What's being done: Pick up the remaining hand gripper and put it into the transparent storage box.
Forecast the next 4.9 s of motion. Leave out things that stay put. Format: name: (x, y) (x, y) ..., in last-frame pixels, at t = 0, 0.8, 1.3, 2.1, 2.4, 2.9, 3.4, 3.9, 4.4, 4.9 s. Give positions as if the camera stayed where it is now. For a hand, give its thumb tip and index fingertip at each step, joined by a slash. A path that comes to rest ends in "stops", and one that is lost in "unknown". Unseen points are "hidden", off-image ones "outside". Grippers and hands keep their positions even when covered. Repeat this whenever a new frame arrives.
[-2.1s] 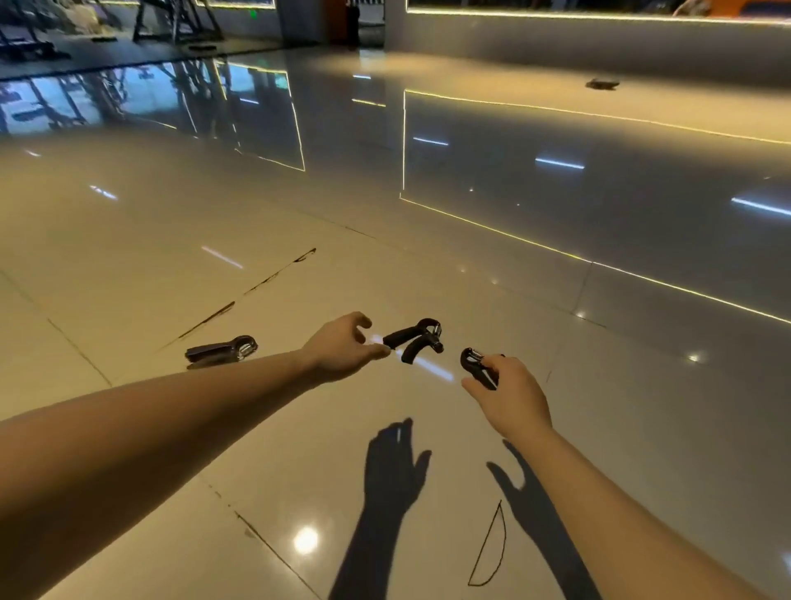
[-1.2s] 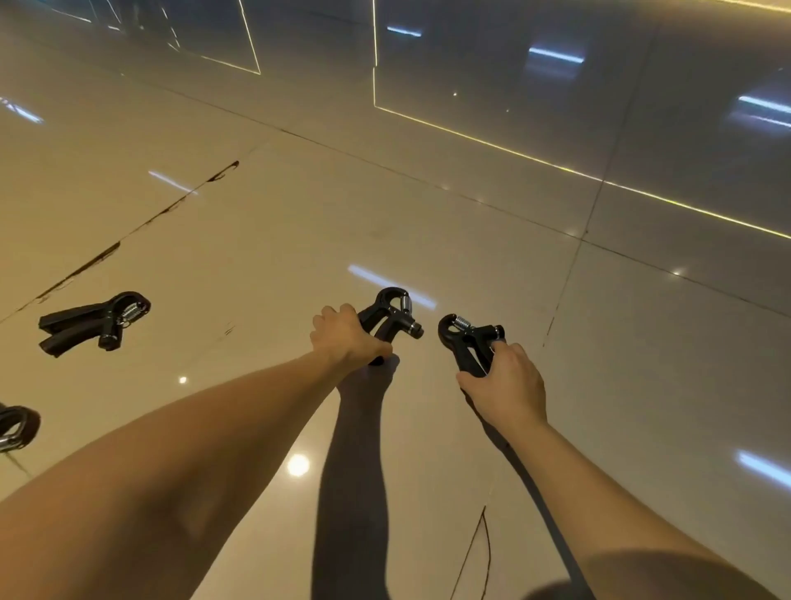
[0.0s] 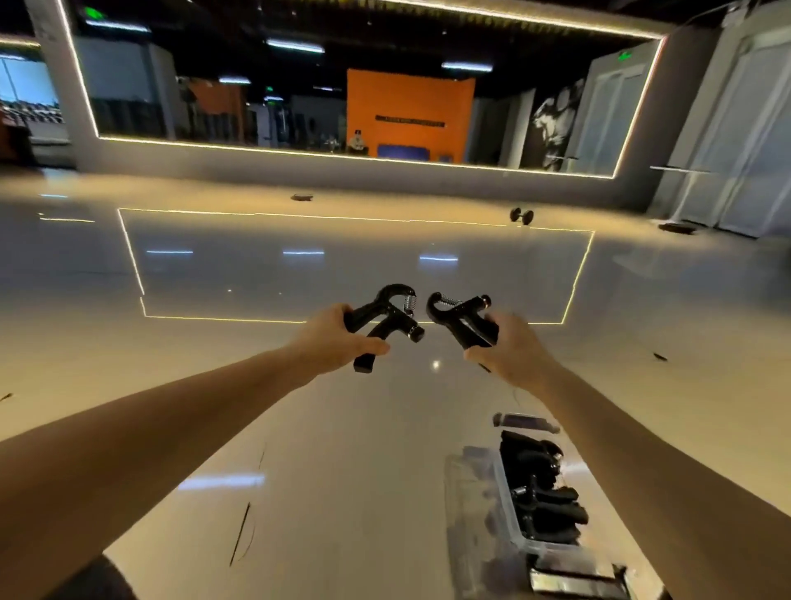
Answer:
black hand gripper: (383, 322) (511, 400) (504, 407) (532, 410) (548, 414) (554, 448) (552, 457) (558, 495) (558, 498) (562, 491)
black hand gripper: (463, 322) (567, 451) (546, 464) (558, 455) (558, 455) hidden hidden hidden hidden hidden
left hand: (390, 347)/(364, 327) (512, 417)/(496, 394) (504, 421)/(490, 403) (531, 429)/(516, 410) (547, 431)/(534, 415) (542, 418)/(544, 426) (524, 446)/(525, 448) (543, 471)/(539, 476) (552, 470)/(541, 495) (548, 456)/(533, 503)
right hand: (461, 355)/(474, 329) (589, 487)/(584, 466) (568, 506)/(550, 477) (571, 451)/(575, 444) (566, 424)/(557, 430) (564, 433)/(559, 439) (569, 464)/(565, 457) (574, 491)/(573, 485) (572, 508)/(567, 510) (586, 495)/(586, 519)

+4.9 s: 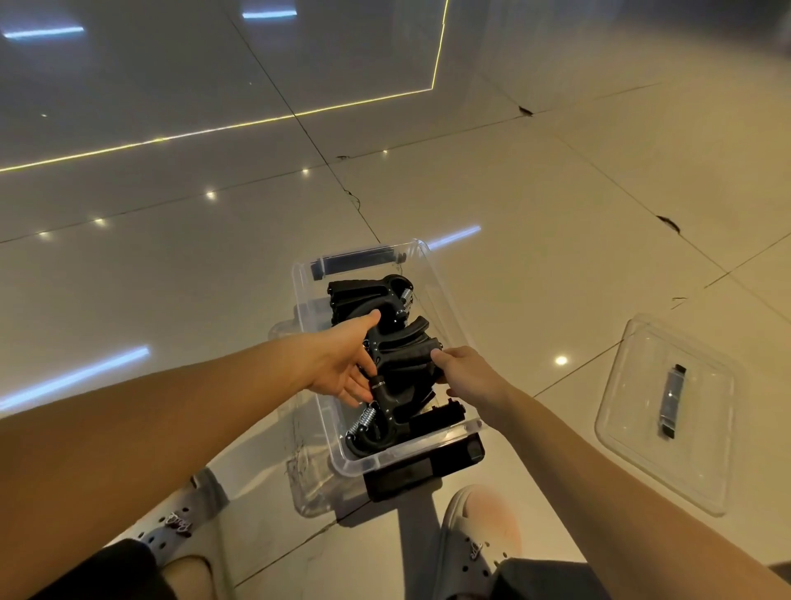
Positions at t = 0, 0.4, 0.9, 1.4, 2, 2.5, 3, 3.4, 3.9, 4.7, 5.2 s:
left hand: (380, 317)/(373, 374) (375, 323)/(365, 379) (366, 331)/(363, 383) (242, 282)/(276, 331) unknown
right hand: (433, 350)/(437, 370) (439, 324)/(420, 370) (432, 328)/(415, 375) (364, 271)/(356, 305) unknown

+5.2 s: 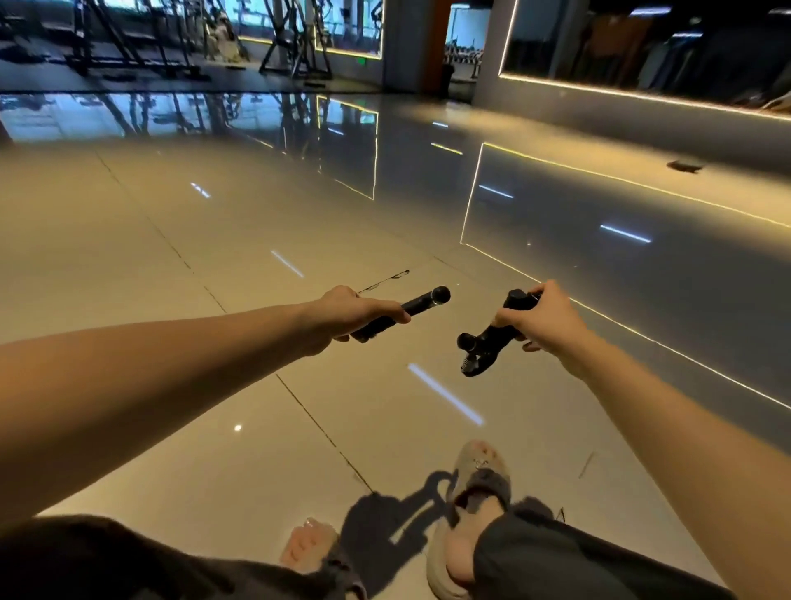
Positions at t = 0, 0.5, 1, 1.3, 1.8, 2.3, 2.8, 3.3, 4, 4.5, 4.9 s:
black hand gripper: (493, 336) outside hidden hidden hidden outside outside outside outside stops
black hand gripper: (400, 313) outside hidden hidden outside outside outside outside outside outside outside
left hand: (408, 314)/(385, 327) outside/(771, 462) unknown
right hand: (492, 318)/(523, 300) outside unknown

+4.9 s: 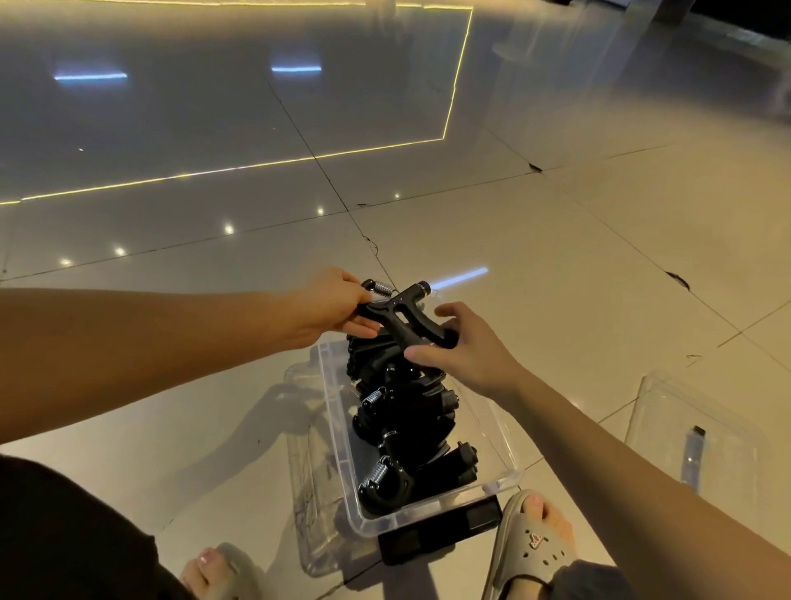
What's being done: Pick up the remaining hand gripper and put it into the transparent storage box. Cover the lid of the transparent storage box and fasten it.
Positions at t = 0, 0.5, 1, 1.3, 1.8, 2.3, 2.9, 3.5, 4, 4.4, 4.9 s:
black hand gripper: (403, 317) (407, 375) (403, 384) (404, 390) (404, 388) (410, 397) hidden hidden hidden hidden hidden
transparent lid with black handle: (693, 458) (693, 458) (693, 458) (693, 458) (693, 458) (693, 458) (693, 458) (699, 467) (735, 461) (766, 395) (576, 314)
left hand: (367, 299)/(368, 291) (335, 329)/(319, 323) (349, 321)/(332, 333) (346, 325)/(333, 337) (343, 353)/(320, 317) (386, 344)/(370, 306) (702, 445)/(668, 401) (644, 469)/(625, 458) (716, 464)/(691, 457) outside/(776, 411) (519, 311)/(496, 320)
right hand: (407, 349)/(429, 316) (436, 402)/(419, 359) (423, 408)/(406, 362) (430, 405)/(408, 363) (434, 405)/(415, 360) (510, 374)/(508, 357) (772, 483)/(763, 482) (703, 486)/(704, 483) (735, 441)/(733, 470) (787, 357)/(784, 374) (717, 307)/(685, 296)

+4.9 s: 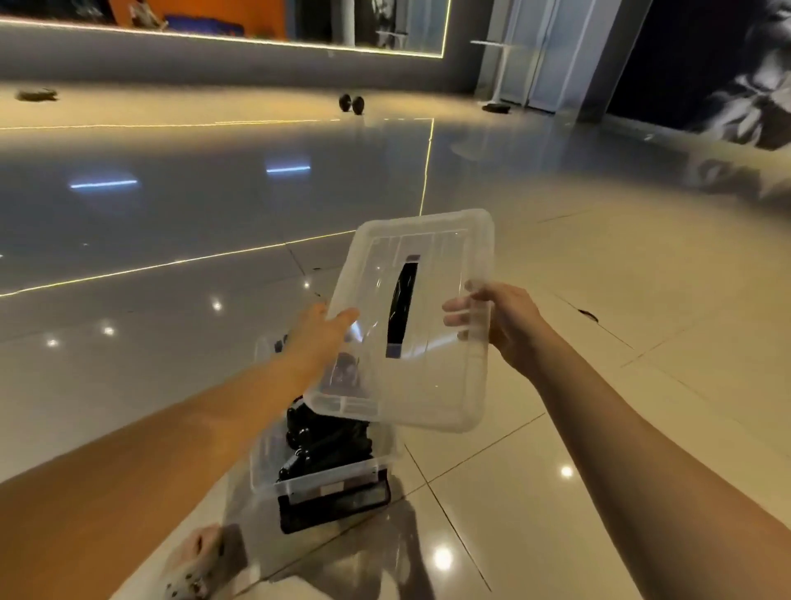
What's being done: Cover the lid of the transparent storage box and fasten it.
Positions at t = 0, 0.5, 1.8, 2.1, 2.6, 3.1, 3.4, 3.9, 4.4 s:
transparent lid with black handle: (403, 312) (317, 389) (355, 407) (358, 404) (358, 400) (358, 400) (360, 401) (358, 385) (357, 381)
transparent storage box with black latches: (324, 433) (324, 433) (355, 441) (356, 437) (360, 433) (362, 429) (366, 426) (362, 416) (358, 407)
left hand: (356, 309)/(343, 317) (254, 397)/(244, 409) (329, 360)/(322, 363) (335, 357)/(329, 346) (298, 415)/(257, 446) (288, 428)/(271, 438) (280, 423)/(271, 427) (284, 382)/(270, 377) (290, 404)/(273, 388)
right hand: (473, 294)/(462, 291) (371, 376)/(374, 361) (410, 422)/(425, 454) (446, 351)/(452, 368) (407, 361)/(425, 378) (419, 365)/(428, 367) (424, 370)/(436, 371) (432, 379)/(445, 387) (427, 382)/(441, 387)

